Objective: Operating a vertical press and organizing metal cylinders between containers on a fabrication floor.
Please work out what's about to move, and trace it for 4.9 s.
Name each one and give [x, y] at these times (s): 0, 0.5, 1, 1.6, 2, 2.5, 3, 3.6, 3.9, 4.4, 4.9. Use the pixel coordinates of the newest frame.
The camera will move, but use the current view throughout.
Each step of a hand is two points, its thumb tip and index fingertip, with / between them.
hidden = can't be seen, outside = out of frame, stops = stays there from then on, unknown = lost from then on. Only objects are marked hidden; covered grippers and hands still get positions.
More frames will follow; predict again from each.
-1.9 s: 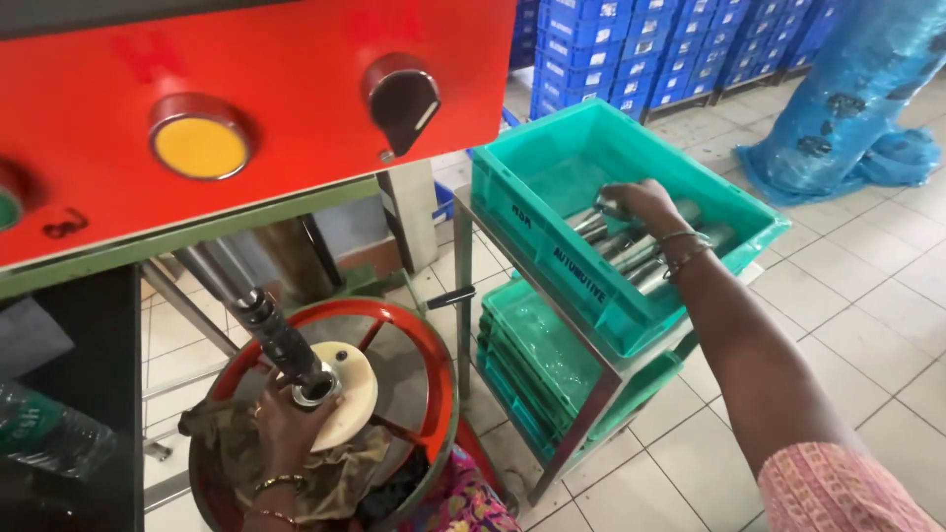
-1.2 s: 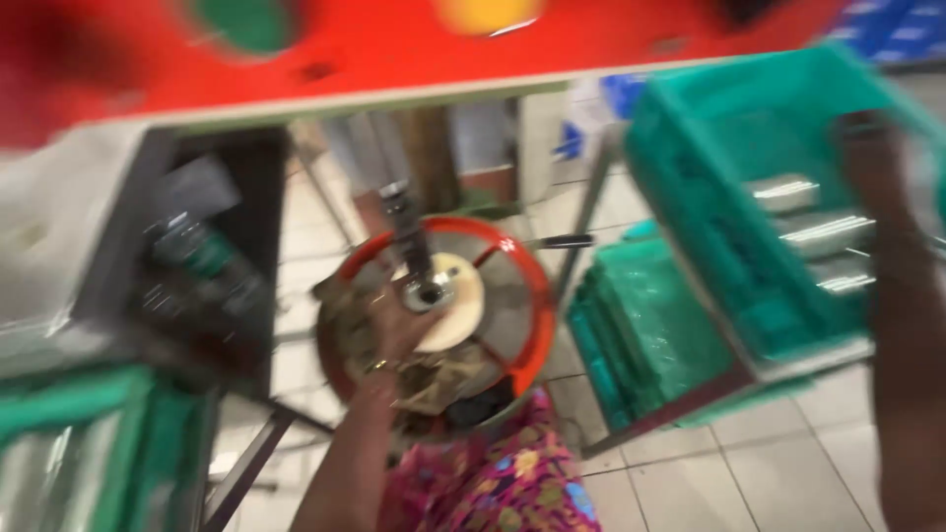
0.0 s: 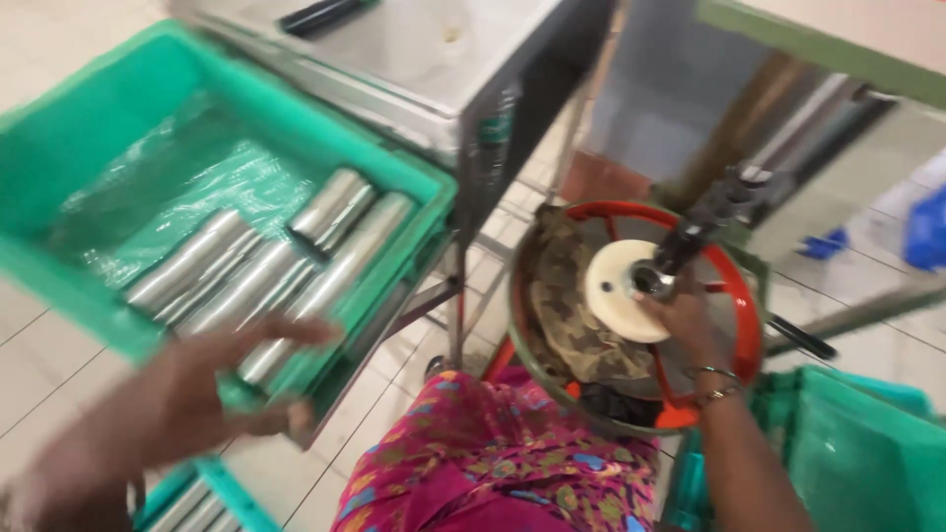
short steel cylinder sleeve: [231, 233] [236, 229] [239, 227] [287, 307] [575, 322] [584, 315] stops
left hand: [321, 410]/[346, 332] [330, 215]/[299, 193] [237, 252]/[228, 220] [278, 322]/[259, 279] [579, 320]/[573, 313] [578, 299]/[571, 291] [601, 343]/[569, 290] [602, 341]/[575, 292] stops
right hand: [635, 295]/[663, 259] [640, 295]/[663, 261] [641, 297]/[668, 259] [644, 298]/[670, 260] [647, 301]/[676, 261] [653, 305]/[683, 265] stops

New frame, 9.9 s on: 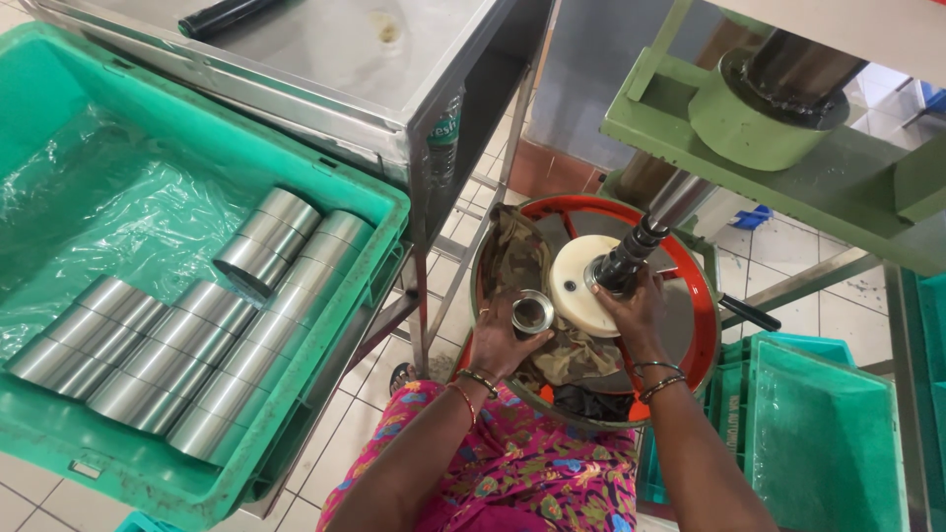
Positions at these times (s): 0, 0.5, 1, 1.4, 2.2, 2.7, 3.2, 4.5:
short steel cylinder sleeve: [532, 313] [531, 313] [531, 312] [532, 311] [534, 309] [533, 310] [532, 311] [558, 289]
left hand: [550, 334]/[522, 292] [550, 333]/[521, 293] [550, 332]/[521, 292] [550, 331]/[522, 292] [554, 333]/[522, 288] [551, 333]/[520, 288] [550, 331]/[518, 285] [574, 312]/[549, 258]

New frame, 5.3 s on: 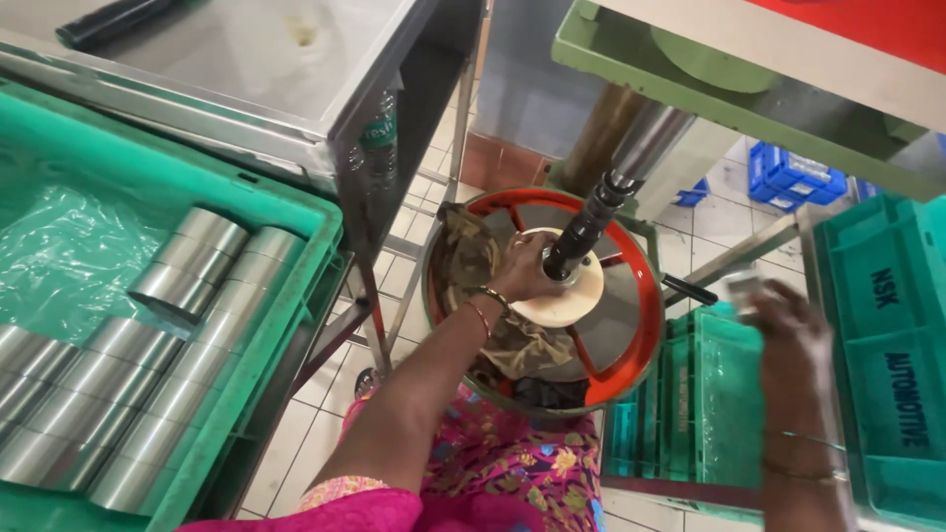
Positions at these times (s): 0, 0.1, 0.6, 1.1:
short steel cylinder sleeve: [743, 291] [834, 298] outside [922, 348]
short steel cylinder sleeve: [559, 267] [560, 275] [552, 270] [539, 269]
left hand: [565, 292]/[556, 239] [567, 298]/[557, 238] [568, 288]/[545, 234] [551, 287]/[533, 236]
right hand: [764, 300]/[767, 285] [863, 304]/[852, 288] outside [944, 333]/[925, 338]

